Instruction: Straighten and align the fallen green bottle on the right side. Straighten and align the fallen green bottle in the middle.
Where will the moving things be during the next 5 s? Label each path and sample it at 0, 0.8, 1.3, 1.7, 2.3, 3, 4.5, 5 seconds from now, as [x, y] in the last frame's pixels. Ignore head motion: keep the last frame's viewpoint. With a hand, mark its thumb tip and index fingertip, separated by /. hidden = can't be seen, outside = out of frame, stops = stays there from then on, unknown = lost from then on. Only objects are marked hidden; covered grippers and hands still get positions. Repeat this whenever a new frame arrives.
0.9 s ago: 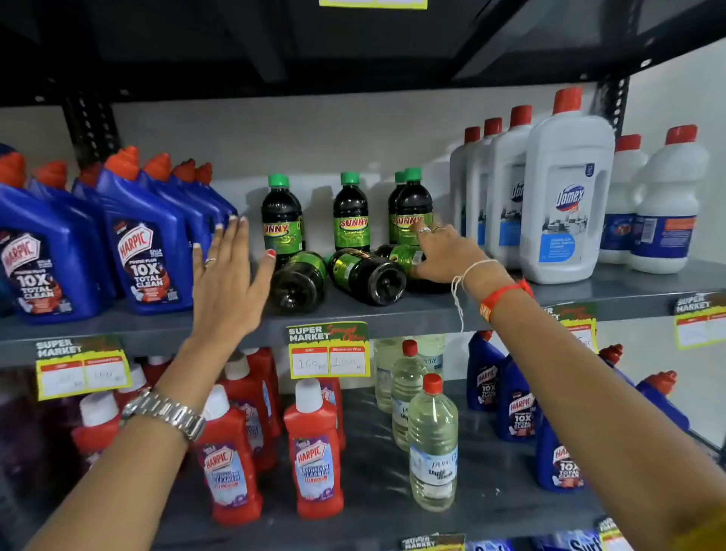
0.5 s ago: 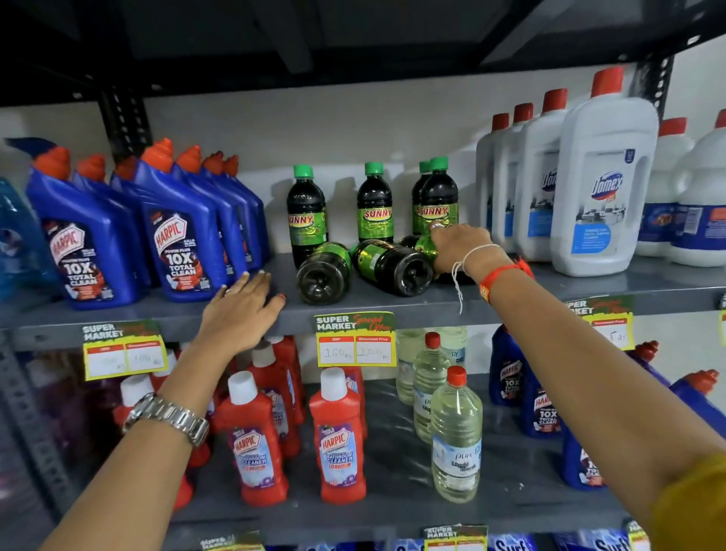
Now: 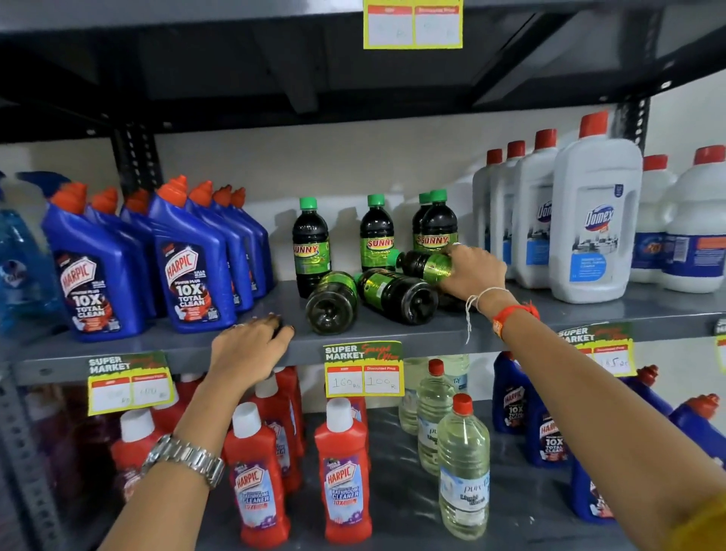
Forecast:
dark Sunny bottle with green cap: [438, 270] [463, 255] stops
dark Sunny bottle with green cap: [395, 294] [395, 294] [395, 294] [395, 294] [387, 293] [382, 258] [387, 254] [387, 254]
left hand: [274, 336]/[283, 320] [285, 321]/[282, 313] [284, 323]/[283, 314] [286, 322]/[284, 314] [285, 331]/[277, 330] stops
right hand: [436, 277]/[447, 260] [435, 267]/[478, 238] [447, 278]/[479, 250] [418, 239]/[444, 198] [375, 287]/[386, 274] [363, 262]/[395, 226] [338, 263]/[358, 229] unknown

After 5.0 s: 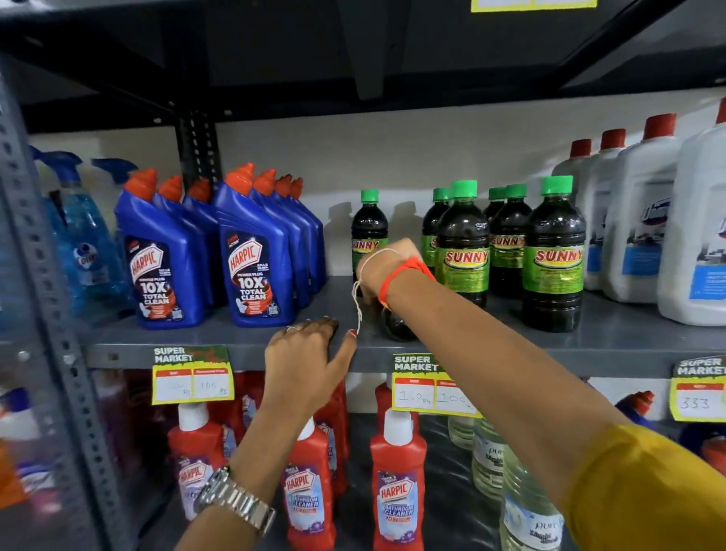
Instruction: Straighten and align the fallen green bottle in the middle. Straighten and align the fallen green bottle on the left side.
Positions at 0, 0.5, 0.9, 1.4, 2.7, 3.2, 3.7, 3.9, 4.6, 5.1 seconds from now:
dark Sunny bottle with green cap: [398, 297] [391, 290] [369, 238] [372, 260] stops
left hand: [351, 334]/[335, 333] [349, 333]/[334, 336] [349, 333]/[332, 336] [350, 335]/[332, 332] [347, 336]/[329, 328] [347, 336]/[328, 326] [389, 290]/[347, 262] [393, 308]/[364, 285] [391, 296]/[355, 277] [366, 330]/[327, 328]

